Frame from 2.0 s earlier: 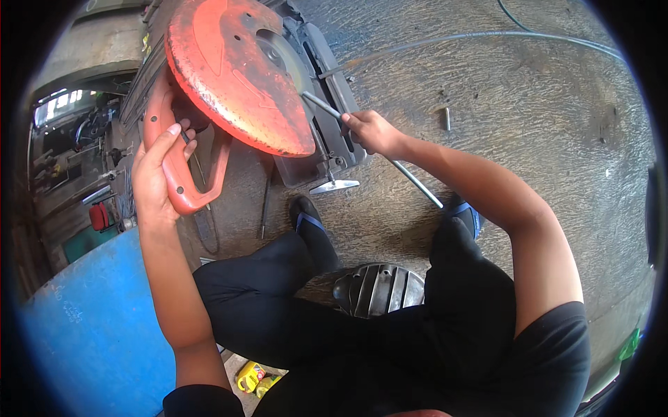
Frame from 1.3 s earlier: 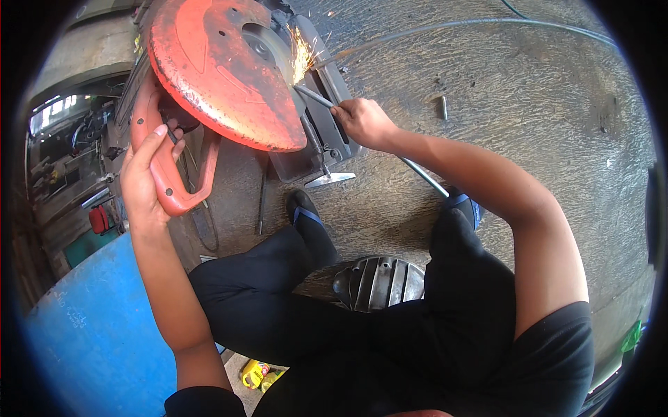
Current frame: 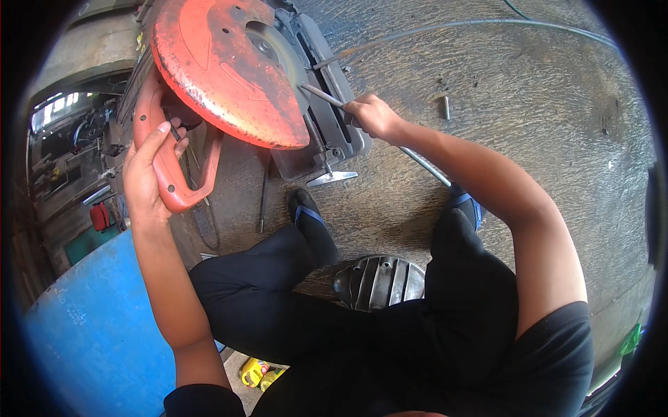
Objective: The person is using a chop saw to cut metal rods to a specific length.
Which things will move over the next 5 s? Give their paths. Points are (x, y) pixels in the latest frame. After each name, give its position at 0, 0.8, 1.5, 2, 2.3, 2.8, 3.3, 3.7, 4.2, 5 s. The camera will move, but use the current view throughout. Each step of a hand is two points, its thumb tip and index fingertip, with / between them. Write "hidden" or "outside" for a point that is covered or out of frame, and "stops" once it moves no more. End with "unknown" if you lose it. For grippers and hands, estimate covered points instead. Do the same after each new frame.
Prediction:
short steel rod: (382, 133) (382, 129) (381, 128) (384, 129) (387, 122) (382, 125) (390, 85) (390, 51) (389, 51) (387, 105)
left hand: (164, 125)/(164, 111) (162, 123)/(163, 109) (162, 124)/(165, 110) (162, 122)/(163, 110) (161, 123)/(163, 109) (162, 123)/(163, 109) (164, 125)/(166, 112) (164, 124)/(164, 109) (163, 123)/(163, 108) (163, 110)/(137, 103)
right hand: (348, 112)/(350, 124) (342, 112)/(349, 115) (345, 107)/(348, 121) (341, 109)/(347, 113) (345, 109)/(351, 111) (352, 108)/(350, 122) (350, 85)/(359, 90) (345, 67)/(356, 64) (347, 67)/(358, 64) (374, 62)/(375, 112)

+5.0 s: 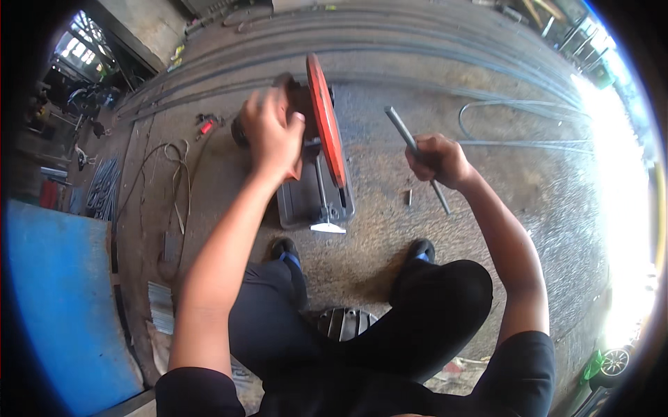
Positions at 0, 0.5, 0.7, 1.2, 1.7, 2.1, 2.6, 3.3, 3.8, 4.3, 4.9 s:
short steel rod: (421, 158) (342, 201) (326, 179) (288, 129) (300, 129) (248, 127) (118, 243) (208, 312) stops
left hand: (303, 114)/(285, 96) (341, 174)/(355, 147) (328, 154)/(330, 141) (217, 117)/(228, 113) (217, 121)/(234, 121) (229, 127)/(234, 119) (99, 247)/(99, 238) (206, 308)/(202, 310) (211, 313)/(206, 312) stops
right hand: (422, 143)/(414, 161) (352, 143)/(346, 149) (341, 146)/(359, 153) (353, 147)/(348, 130) (351, 139)/(331, 121) (366, 108)/(350, 107) (156, 237)/(148, 226) (220, 310)/(221, 306) (224, 313)/(224, 308) (224, 315)/(221, 313) (223, 315)/(218, 313)

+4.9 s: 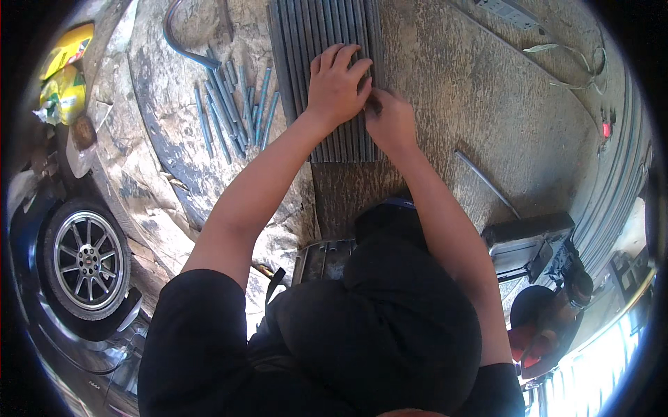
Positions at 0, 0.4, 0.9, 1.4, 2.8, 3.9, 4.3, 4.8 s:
short steel rod: (376, 77) (376, 78) (379, 63) hidden hidden hidden hidden hidden
saw vise screw with metal handle: hidden hidden hidden (482, 299) (471, 287) (474, 305) (472, 291) (474, 301)
left hand: (367, 81)/(368, 64) (368, 81)/(369, 65) (412, 97)/(427, 80) (587, 336)/(596, 338) (536, 381)/(545, 384) stops
right hand: (371, 107)/(371, 91) (372, 109)/(372, 93) (422, 93)/(425, 82) (485, 286)/(486, 282) (463, 260)/(460, 259) (447, 253)/(452, 244) (468, 268)/(461, 263) (453, 260)/(454, 253)

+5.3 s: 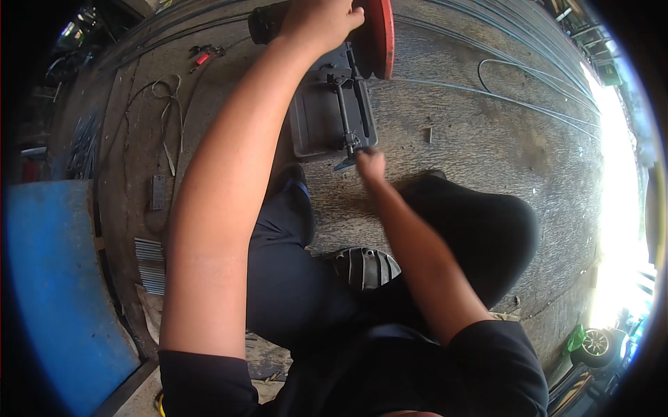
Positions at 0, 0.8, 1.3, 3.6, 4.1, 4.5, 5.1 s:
long steel rod: (501, 98) (484, 89) (474, 91) (451, 76) stops
saw vise screw with metal handle: (353, 162) (357, 148) (357, 148) (350, 169) stops
left hand: (358, 7)/outside outside outside unknown
right hand: (357, 154)/(357, 153) (423, 83)/(418, 79) (426, 92)/(429, 91) (362, 169)/(362, 162) (353, 175)/(359, 179) (362, 112)/(359, 116) (363, 88)/(360, 84)

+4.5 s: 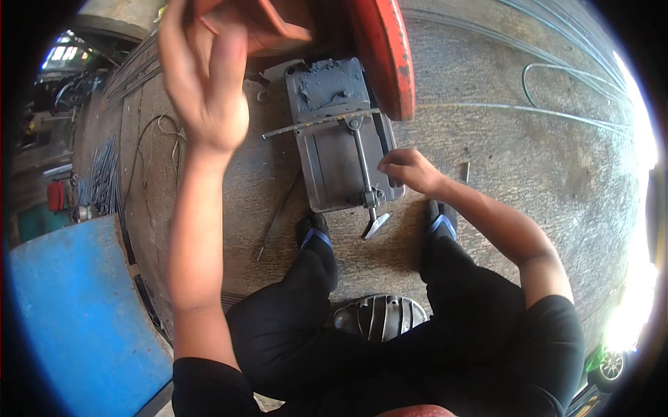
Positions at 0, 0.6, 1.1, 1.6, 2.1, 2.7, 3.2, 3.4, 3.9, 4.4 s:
short steel rod: (279, 213) (279, 213) (275, 199) (261, 190) (288, 137) (293, 138) (288, 140) (286, 139) (288, 136) (290, 135)
long steel rod: (496, 106) (496, 106) (496, 106) (496, 106) (496, 106) (496, 106) (491, 107) (486, 107) (481, 107) (480, 107)
left hand: (235, 41)/outside (283, 216)/(276, 206) (280, 215)/(276, 212) (275, 201)/(271, 194) (296, 145)/(302, 132) (307, 137)/(304, 134) (284, 141)/(286, 138) (284, 136)/(286, 137) (284, 130)/(286, 133) (286, 129)/(287, 133)
right hand: (383, 169)/(380, 169) (387, 120)/(383, 113) (387, 241)/(384, 218) (380, 161)/(371, 166) (408, 136)/(404, 134) (425, 120)/(423, 119) (452, 110)/(452, 109) (439, 104)/(439, 96) (433, 107)/(438, 96) (431, 108)/(437, 105)

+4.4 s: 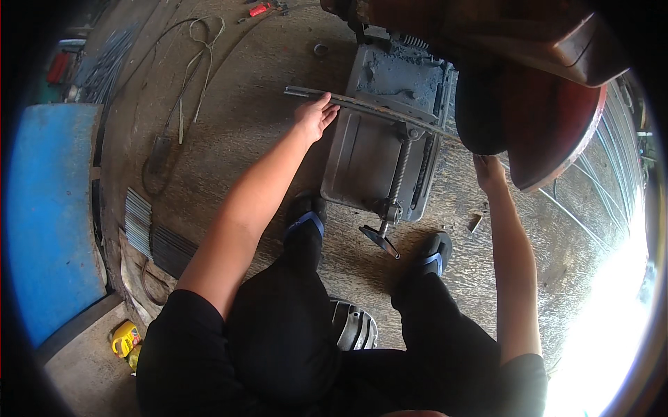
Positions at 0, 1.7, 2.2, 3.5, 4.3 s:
long steel rod: (527, 182) (530, 183) (531, 183) (532, 183) (539, 204)
orange chop saw head: (532, 75) (532, 75) (532, 75) (532, 75) (539, 63)

